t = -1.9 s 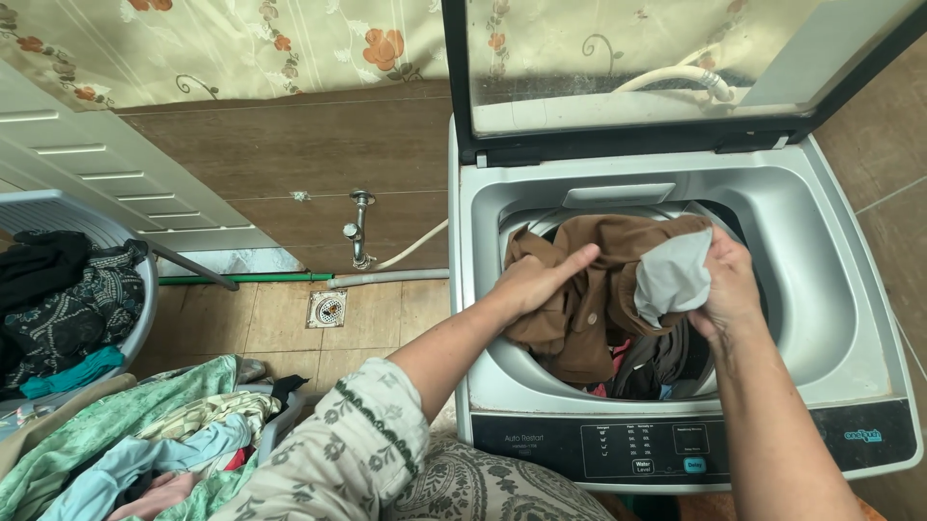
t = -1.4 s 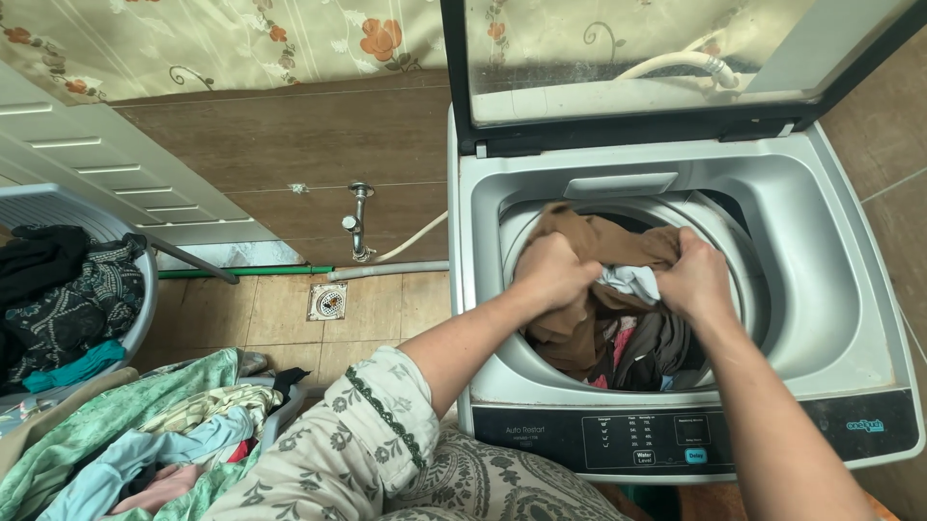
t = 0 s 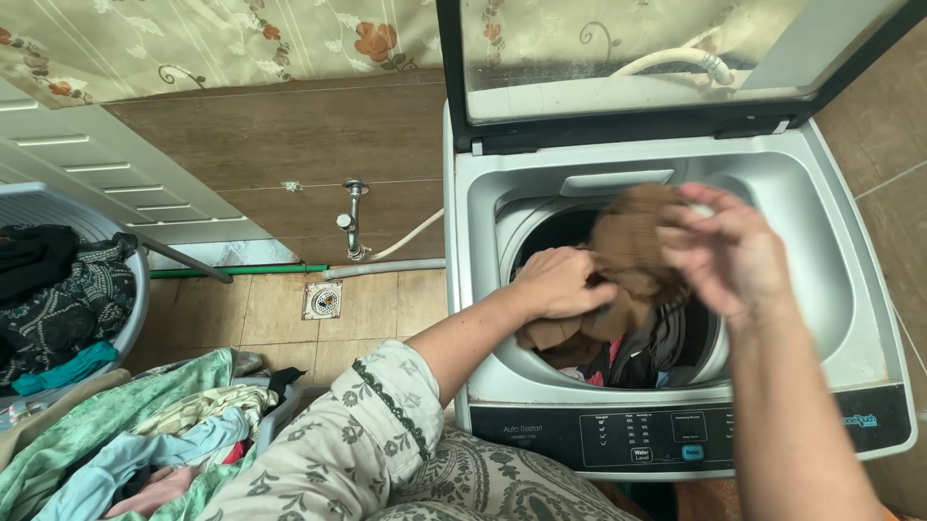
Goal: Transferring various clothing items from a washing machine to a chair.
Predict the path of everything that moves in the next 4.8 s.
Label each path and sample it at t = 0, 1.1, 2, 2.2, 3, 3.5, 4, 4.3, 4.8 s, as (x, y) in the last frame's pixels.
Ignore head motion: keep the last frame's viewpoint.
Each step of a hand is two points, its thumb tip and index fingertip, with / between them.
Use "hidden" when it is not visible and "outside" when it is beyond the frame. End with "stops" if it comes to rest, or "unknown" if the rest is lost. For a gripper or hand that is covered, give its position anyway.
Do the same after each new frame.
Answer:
brown trousers with white pockets: (620, 275) (569, 288) (599, 283) (562, 291) (556, 279) (574, 291) (669, 308) (639, 320) (646, 310)
left hand: (596, 290)/(592, 284) (558, 273)/(572, 258) (546, 240)/(550, 222) (544, 241)/(554, 227) (534, 237)/(541, 226) (602, 246)/(585, 229) (590, 281)/(605, 212) (572, 273)/(602, 267) (644, 410)/(638, 368)
right hand: (689, 219)/(681, 192) (627, 304)/(612, 296) (647, 267)/(651, 270) (601, 319)/(590, 310) (661, 281)/(661, 271) (625, 291)/(626, 271) (806, 264)/(775, 237) (683, 322)/(672, 295) (733, 273)/(728, 242)

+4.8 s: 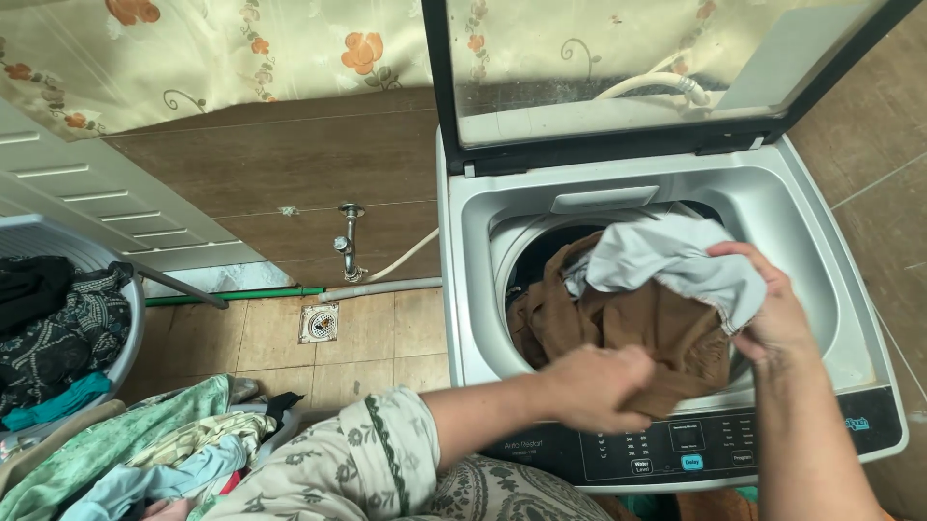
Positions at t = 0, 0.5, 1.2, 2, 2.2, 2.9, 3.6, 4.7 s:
brown trousers with white pockets: (637, 318) (608, 312) (607, 292) (612, 319) (669, 244) (606, 267) (573, 292) (272, 195)
left hand: (639, 417)/(632, 376) (519, 298)/(519, 294) (521, 242)/(521, 231) (652, 264)/(642, 199) (605, 300)/(540, 168) (543, 229)/(552, 217) (546, 237)/(556, 222) (166, 222)/(208, 184)
right hand: (718, 279)/(712, 250) (725, 303)/(708, 243) (703, 276)/(703, 233) (649, 251)/(650, 228) (771, 208)/(772, 197) (732, 276)/(741, 259) (587, 283)/(595, 271) (409, 206)/(415, 185)

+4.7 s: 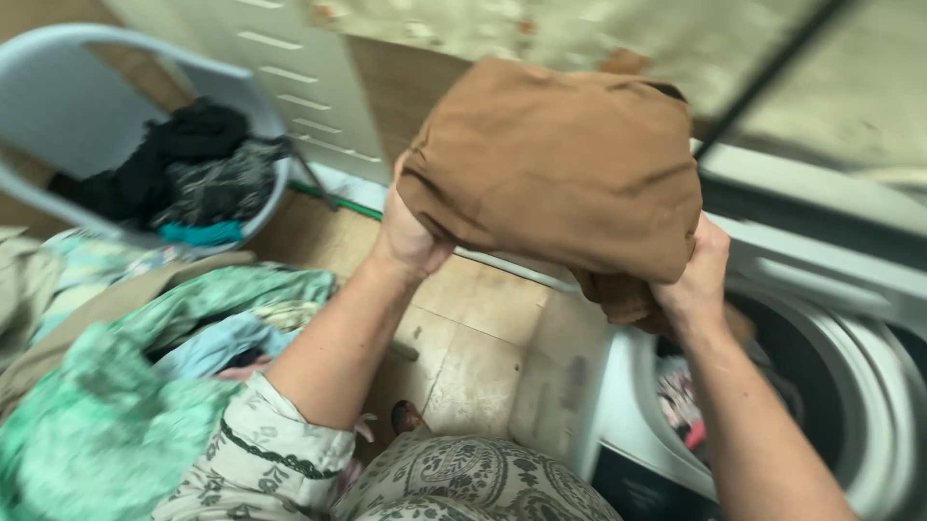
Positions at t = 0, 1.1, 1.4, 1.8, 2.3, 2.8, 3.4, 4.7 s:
brown trousers with white pockets: (558, 174) (261, 148) (245, 146) (250, 148) (181, 67) (270, 176) stops
left hand: (436, 153)/(474, 128) (108, 87)/(91, 61) (150, 98)/(124, 62) (128, 91)/(101, 57) (106, 42)/outside (254, 161)/(235, 140) (230, 120)/(202, 102) (531, 134)/(530, 127)
right hand: (638, 226)/(650, 207) (321, 144)/(312, 128) (251, 132)/(176, 56) (214, 53)/(183, 60) outside (264, 131)/(257, 130) (211, 100)/(197, 94) (551, 128)/(546, 121)

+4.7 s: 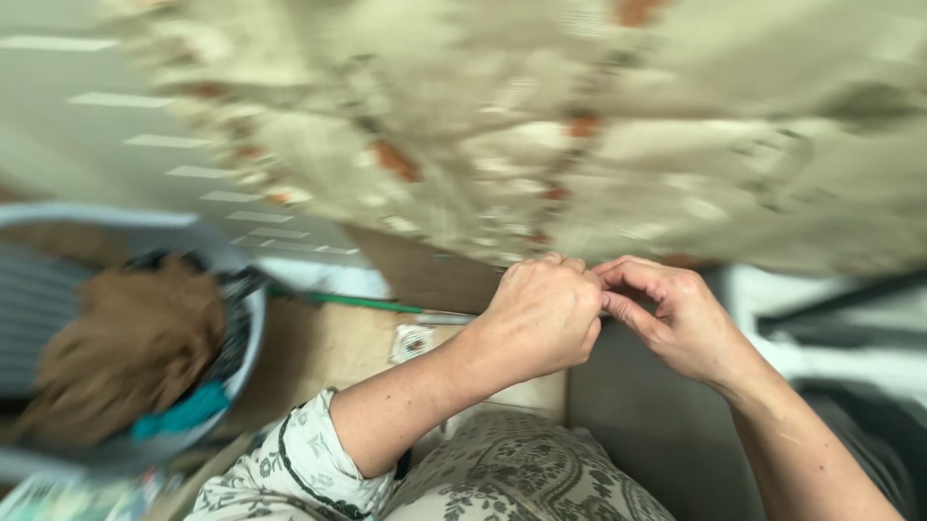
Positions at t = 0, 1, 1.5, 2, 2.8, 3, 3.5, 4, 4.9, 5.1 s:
dark grey trousers with white drawstring: hidden outside (847, 413) outside outside outside outside outside outside outside
left hand: (582, 316)/(576, 302) (899, 444)/outside (876, 469)/(925, 439) (850, 459)/(867, 436) outside outside outside outside outside outside
right hand: (602, 301)/(590, 286) (849, 404)/(844, 405) (809, 430)/(816, 416) (840, 449)/(841, 433) outside outside outside outside outside outside

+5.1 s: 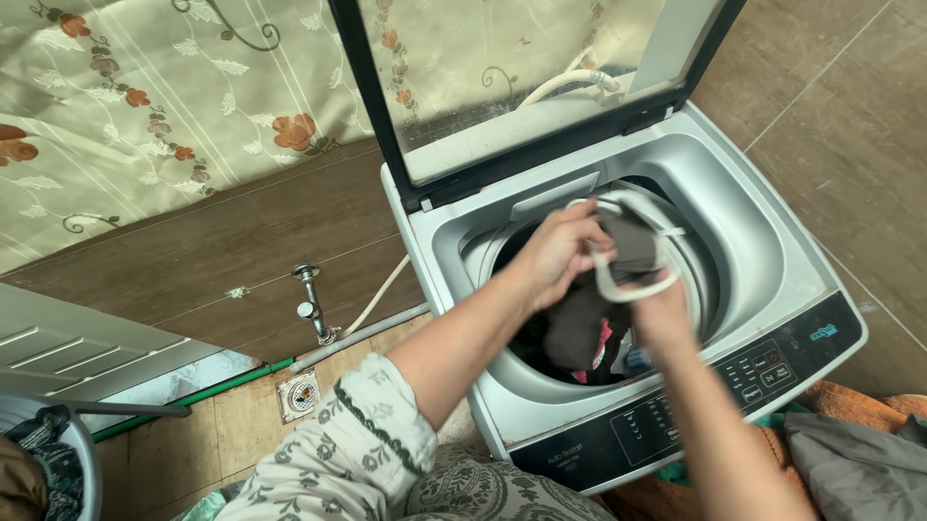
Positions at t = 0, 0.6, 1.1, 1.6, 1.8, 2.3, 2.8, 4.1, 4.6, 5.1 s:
dark grey trousers with white drawstring: (601, 282) (620, 304) (601, 287) (570, 321) (589, 304) (598, 277) (599, 305) (615, 264) (604, 285) (585, 249)
left hand: (595, 230)/(596, 196) (593, 296)/(608, 258) (576, 263)/(574, 249) (572, 281)/(563, 261) (567, 298)/(574, 269) (549, 218)/(556, 203) (675, 203)/(695, 171) (614, 243)/(603, 243) (603, 238)/(613, 247) (582, 192)/(576, 194)
right hand: (607, 292)/(616, 254) (658, 289)/(642, 243) (706, 246)/(695, 230) (598, 308)/(586, 287) (660, 257)/(642, 249) (702, 246)/(736, 227) (641, 243)/(661, 183) (697, 260)/(700, 252) (669, 273)/(673, 238) (625, 308)/(633, 287)

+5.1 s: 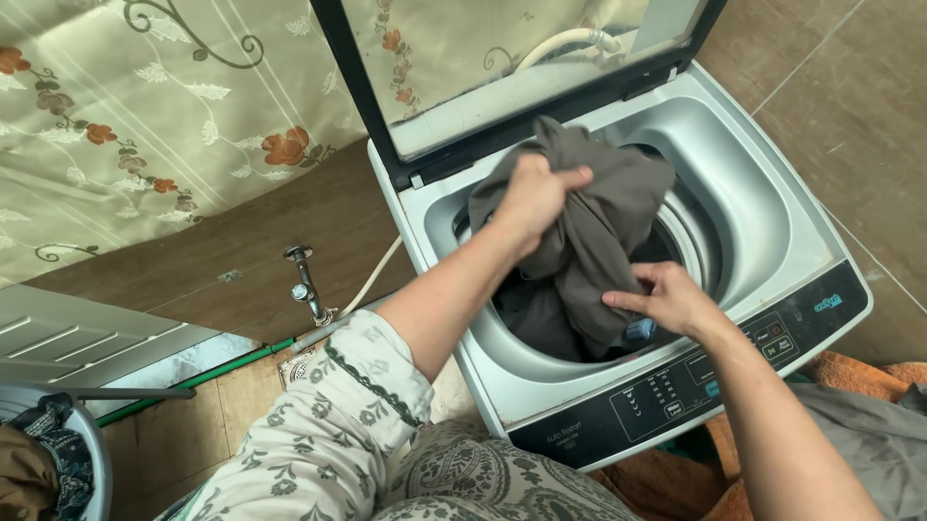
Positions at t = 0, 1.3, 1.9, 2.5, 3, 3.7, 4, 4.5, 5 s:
dark grey trousers with white drawstring: (587, 232) (679, 206) (650, 235) (643, 232) (608, 276) (321, 233) (113, 368) (27, 506) outside
left hand: (583, 172)/(576, 173) (572, 313)/(570, 265) (545, 263)/(537, 250) (580, 288)/(579, 258) (569, 300)/(530, 204) (280, 239)/(220, 189) outside outside outside
right hand: (629, 292)/(638, 269) (767, 162)/(743, 143) (753, 205)/(735, 197) (684, 200)/(680, 159) (625, 251)/(661, 246) (312, 337)/(243, 216) (283, 408)/(188, 260) (174, 428)/(126, 404) (65, 430)/(7, 428)

